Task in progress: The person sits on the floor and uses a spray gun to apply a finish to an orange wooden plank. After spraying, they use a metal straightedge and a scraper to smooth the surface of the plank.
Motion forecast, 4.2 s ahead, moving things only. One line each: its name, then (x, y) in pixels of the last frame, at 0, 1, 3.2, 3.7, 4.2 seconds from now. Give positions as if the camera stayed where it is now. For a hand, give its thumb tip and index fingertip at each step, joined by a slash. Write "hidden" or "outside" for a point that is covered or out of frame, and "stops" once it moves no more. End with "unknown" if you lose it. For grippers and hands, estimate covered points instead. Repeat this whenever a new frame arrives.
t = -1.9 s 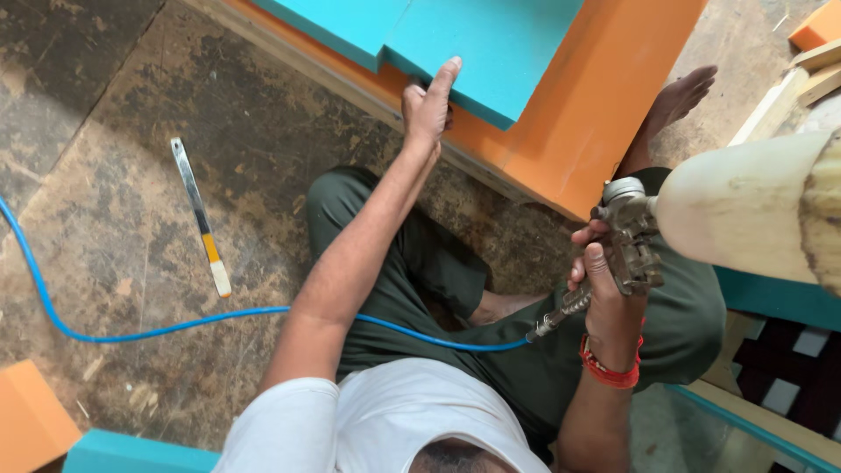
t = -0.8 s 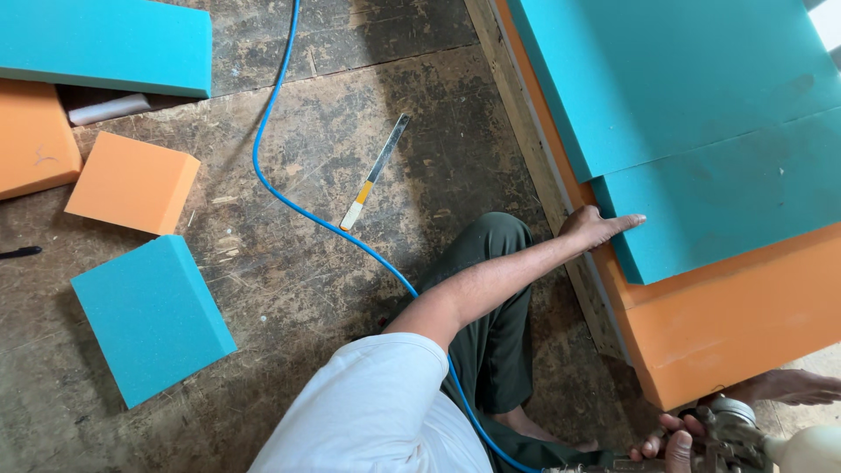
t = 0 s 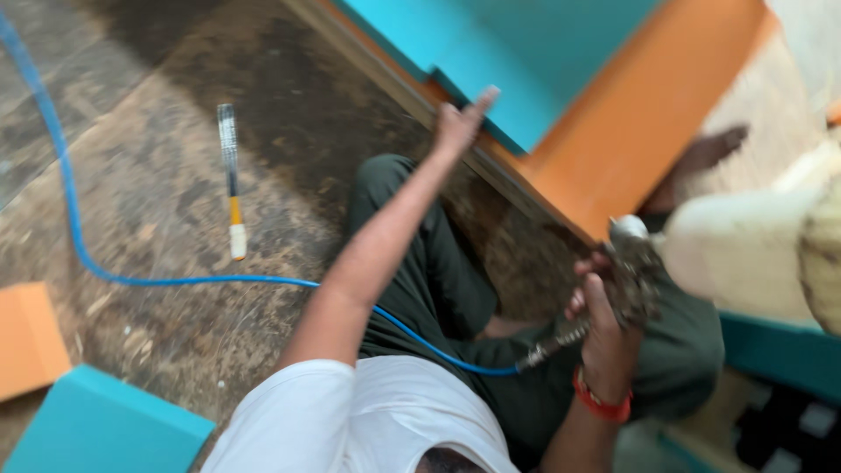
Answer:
spray gun with white cup and blue hose: (683, 260) (702, 295) (668, 284) (494, 163) (465, 99)
left hand: (494, 92)/(465, 118) (498, 147)/(478, 183) unknown
right hand: (593, 280)/(598, 259) (607, 296)/(610, 282) (607, 285)/(617, 274) (451, 211)/(474, 183) (591, 200)/(599, 188)

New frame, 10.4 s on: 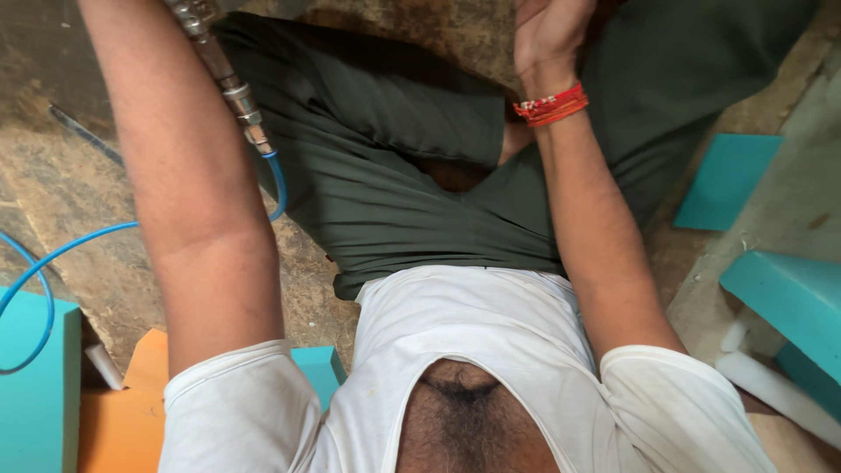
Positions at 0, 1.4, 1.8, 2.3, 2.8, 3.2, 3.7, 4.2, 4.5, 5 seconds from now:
spray gun with white cup and blue hose: hidden outside outside outside outside outside (81, 22) outside (56, 14) (56, 14)

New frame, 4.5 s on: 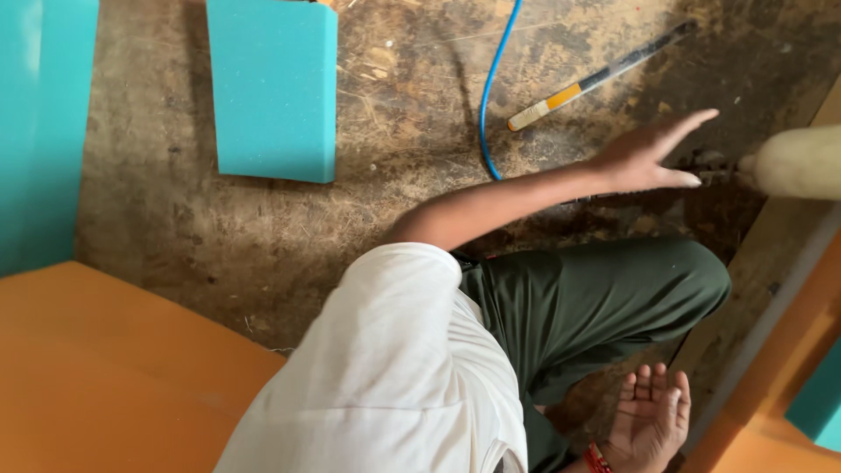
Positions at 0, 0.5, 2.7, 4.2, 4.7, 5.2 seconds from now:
scraper blade with yellow and white handle: (599, 79) (599, 79) (600, 84) (613, 29) (617, 63) (636, 44)
left hand: (699, 182)/(719, 101) (456, 137)/(452, 136) (416, 10)/(401, 9) outside outside unknown
right hand: (676, 394)/(679, 377) (656, 394)/(661, 373) (535, 107)/(591, 95) (554, 108)/(582, 66) (557, 126)/(589, 97) (591, 93)/(633, 64)

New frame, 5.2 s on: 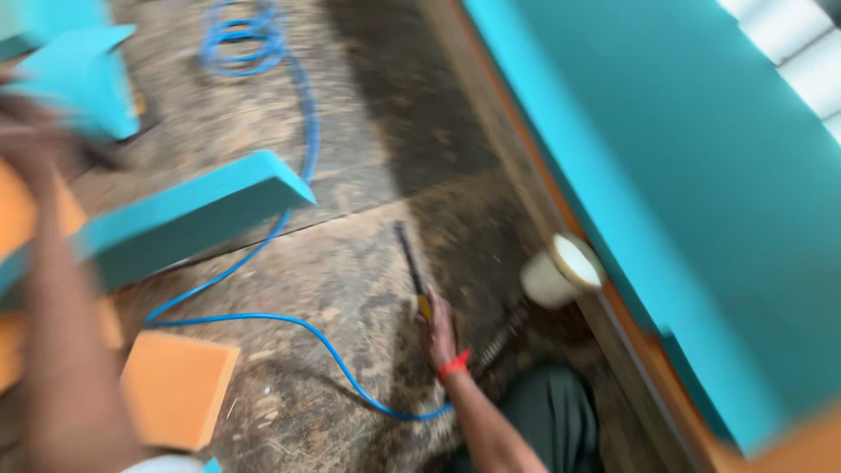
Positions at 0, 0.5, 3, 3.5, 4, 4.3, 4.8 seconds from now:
scraper blade with yellow and white handle: (415, 279) hidden outside outside stops
long rusty metal straightedge: (79, 147) (408, 410) hidden outside outside outside outside
long teal foam strip: (164, 226) (432, 416) stops
left hand: (48, 84)/outside (515, 367)/(502, 294) unknown
right hand: (417, 311)/(426, 282) (468, 440)/(488, 410) outside outside outside outside outside

